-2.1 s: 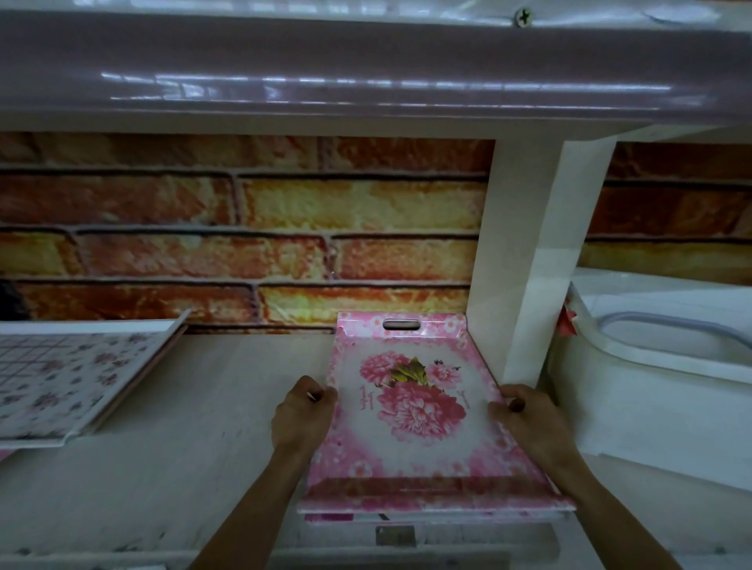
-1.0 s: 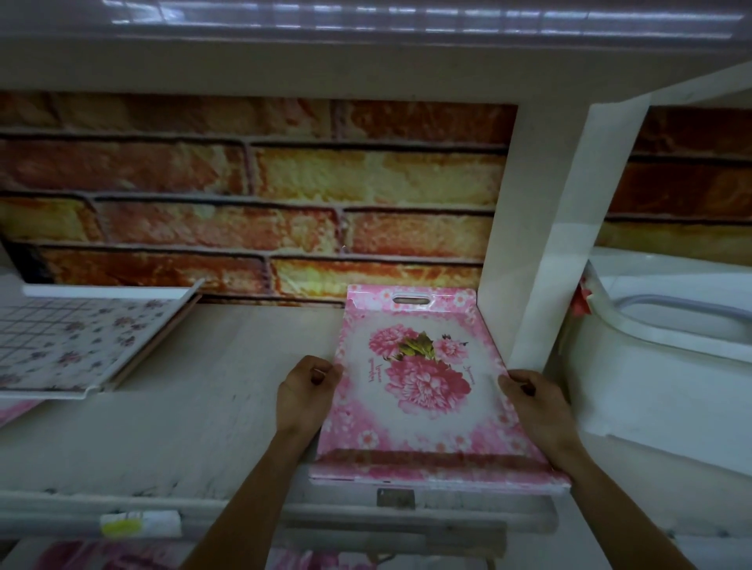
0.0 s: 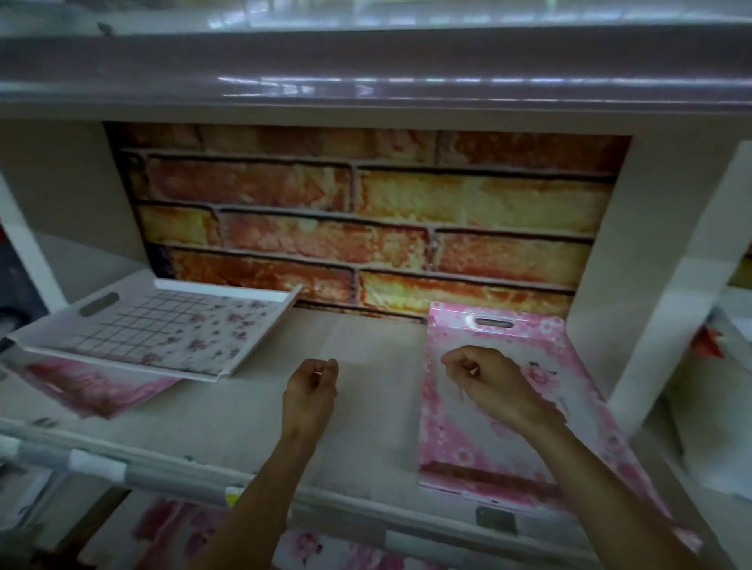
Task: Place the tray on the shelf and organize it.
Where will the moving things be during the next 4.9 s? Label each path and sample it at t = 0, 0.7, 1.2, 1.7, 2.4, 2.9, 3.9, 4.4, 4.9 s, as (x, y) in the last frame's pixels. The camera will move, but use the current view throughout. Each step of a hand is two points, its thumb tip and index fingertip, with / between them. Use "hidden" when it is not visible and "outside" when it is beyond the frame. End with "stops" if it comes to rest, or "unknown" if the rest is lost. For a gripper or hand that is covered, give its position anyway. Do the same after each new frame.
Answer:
white plaid and floral tray: (159, 327) (159, 327) (190, 329) (187, 324) (183, 336) (227, 338) (347, 373) (412, 384) (480, 404)
left hand: (331, 362)/(334, 379) (177, 341)/(184, 350) (155, 360)/(149, 356) (164, 352)/(140, 338) (89, 341)/(72, 337) (103, 353)/(90, 333) (247, 320)/(249, 342) (329, 328)/(312, 349) (398, 344)/(378, 360)
right hand: (452, 364)/(440, 362) (286, 344)/(281, 341) (248, 335)/(243, 332) (267, 326)/(260, 325) (290, 308)/(283, 310) (276, 315)/(288, 319) (406, 325)/(416, 339) (488, 352)/(499, 368) (564, 377)/(571, 394)

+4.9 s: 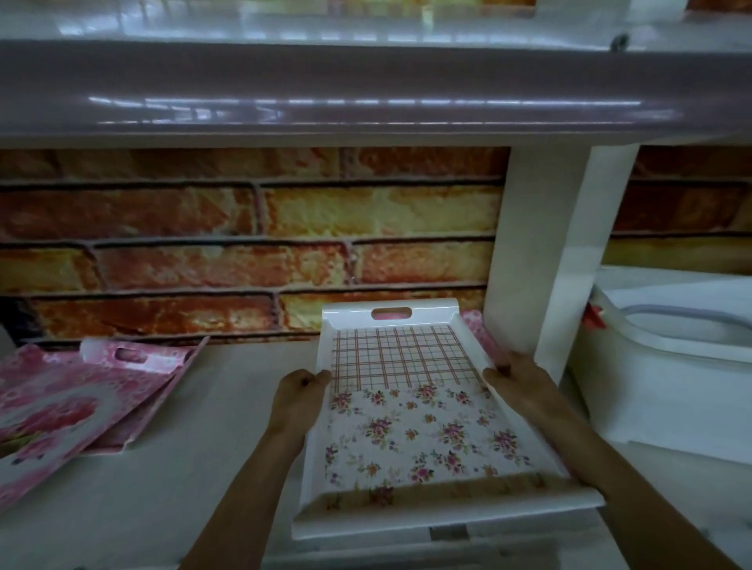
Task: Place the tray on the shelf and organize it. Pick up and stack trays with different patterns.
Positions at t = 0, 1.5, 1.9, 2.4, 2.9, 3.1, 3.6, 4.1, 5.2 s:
white plaid and floral tray: (417, 411) (448, 411) stops
left hand: (327, 368)/(308, 391) (362, 372)/(356, 390) (362, 374)/(356, 391) (358, 390)/(356, 400) (359, 402)/(360, 414) (361, 405)/(363, 412) (360, 418)/(361, 427) (361, 475)/(366, 493) outside
right hand: (487, 369)/(496, 385) (521, 385)/(527, 387) (521, 385)/(530, 387) (523, 385)/(528, 386) (527, 386)/(524, 387) (527, 392)/(523, 393) (532, 406)/(526, 408) (530, 457)/(515, 455) outside

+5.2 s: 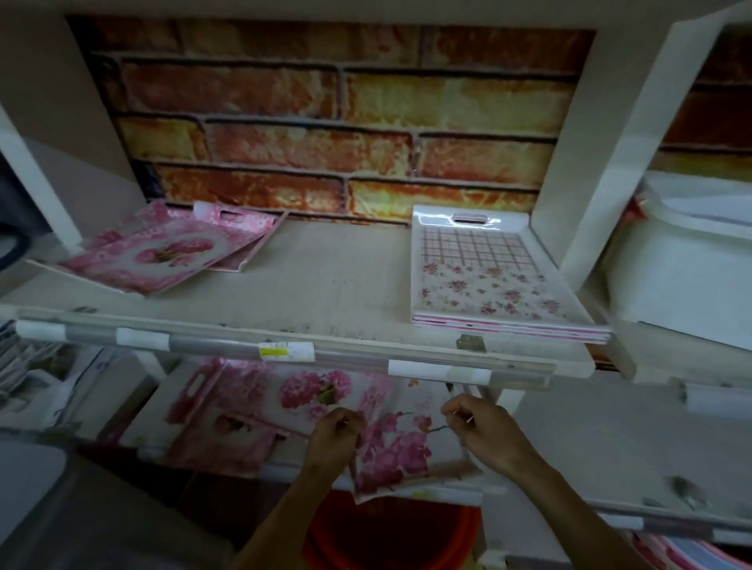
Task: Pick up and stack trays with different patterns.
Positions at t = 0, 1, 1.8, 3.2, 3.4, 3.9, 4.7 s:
pink peony tray: (315, 394) (315, 394) (315, 394) (335, 399) (348, 401) (358, 403) (355, 399)
left hand: (356, 418)/(364, 429) (343, 440)/(346, 443) (316, 435)/(317, 438) (300, 439)/(296, 426) (302, 438)/(304, 429) (314, 435)/(317, 428) (306, 429)/(309, 421)
right hand: (450, 415)/(444, 414) (416, 428)/(407, 425) (379, 418)/(373, 415) (387, 410)/(386, 396) (387, 407)/(389, 394) (400, 396)/(394, 385) (398, 405)/(394, 399)

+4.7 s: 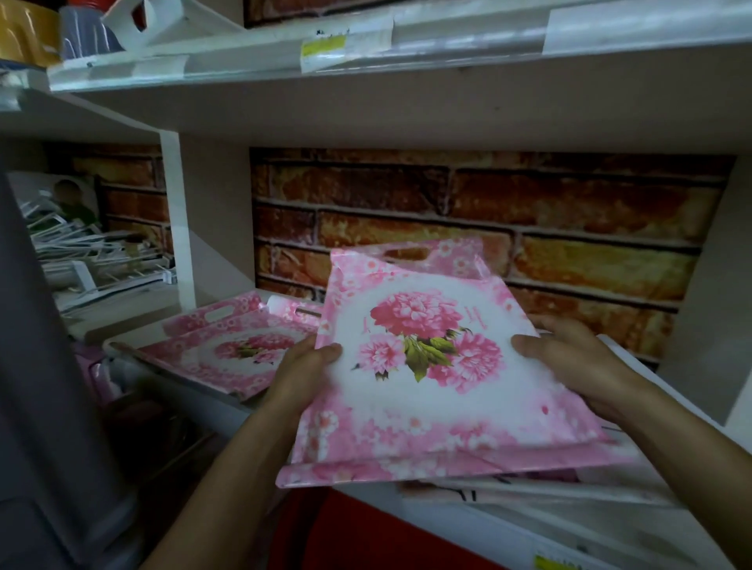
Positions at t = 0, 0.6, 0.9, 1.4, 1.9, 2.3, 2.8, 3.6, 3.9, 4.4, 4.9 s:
pink peony tray: (425, 358) (325, 310) (330, 318) (383, 346) (411, 370) (409, 374) (384, 333) hidden outside outside outside
left hand: (337, 349)/(345, 343) (292, 348)/(278, 331) (269, 332)/(269, 332) (303, 329)/(312, 330) (330, 321)/(329, 328) (303, 302)/(311, 313) (211, 184)/(211, 217) unknown
right hand: (512, 341)/(503, 331) (565, 345)/(549, 353) (545, 360)/(537, 372) (514, 309)/(500, 324) (491, 302)/(487, 313) (501, 306)/(501, 319) (557, 246)/(610, 216) unknown

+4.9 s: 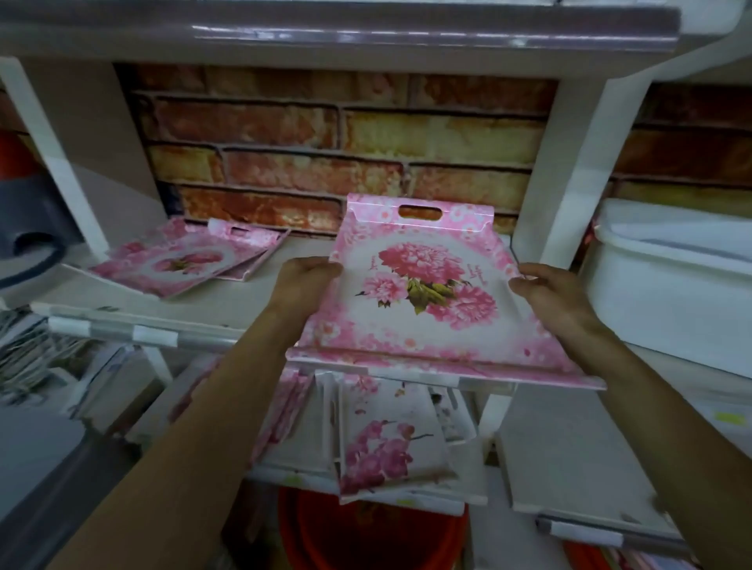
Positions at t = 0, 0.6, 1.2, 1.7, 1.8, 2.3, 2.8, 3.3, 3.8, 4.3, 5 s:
pink peony tray: (425, 291) (431, 295) (456, 292) (462, 289) stops
left hand: (339, 265)/(341, 258) (357, 280)/(357, 278) (387, 281)/(390, 278) (399, 275)/(403, 268) (400, 276)/(404, 273) (401, 271)/(408, 272) (400, 268)/(399, 265) stops
right hand: (514, 274)/(507, 267) (513, 288)/(516, 277) (523, 288)/(525, 278) (527, 288)/(528, 279) (529, 289)/(529, 281) (525, 284)/(526, 277) (524, 279)/(523, 272) (519, 280)/(522, 265) (522, 280)/(522, 267) (521, 281)/(524, 268) (516, 283)/(524, 270)

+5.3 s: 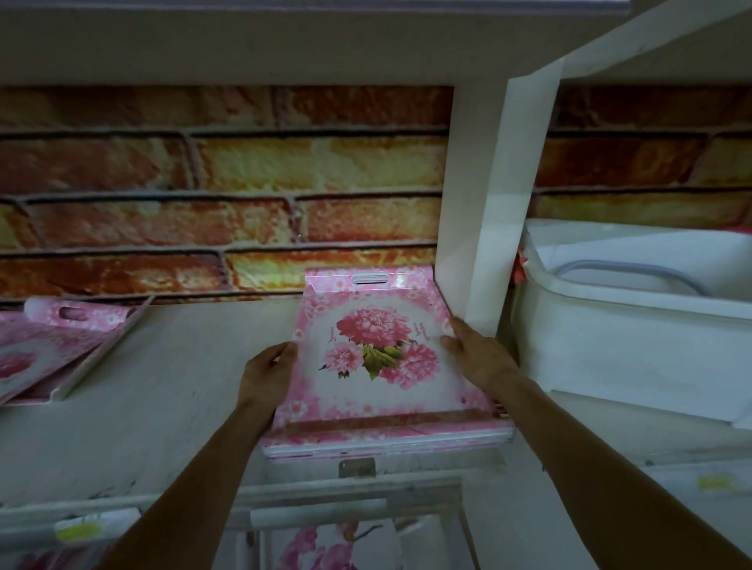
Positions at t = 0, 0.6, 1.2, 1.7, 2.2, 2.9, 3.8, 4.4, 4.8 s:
white tray with pink orchids: (331, 547) (331, 547) (331, 547) (331, 547) (331, 547) (333, 539) (335, 526) (324, 555) outside
left hand: (293, 345)/(292, 344) (264, 380)/(274, 376) (160, 531)/(181, 555) outside outside (283, 559)/(268, 544) (270, 548)/(274, 537) (253, 553)/(259, 545) (240, 553)/(246, 547)
right hand: (443, 333)/(451, 317) (408, 375)/(404, 378) (245, 544)/(229, 519) outside/(282, 564) outside (379, 527)/(377, 505) (379, 516)/(376, 514) (370, 526)/(370, 533) (367, 530)/(370, 544)

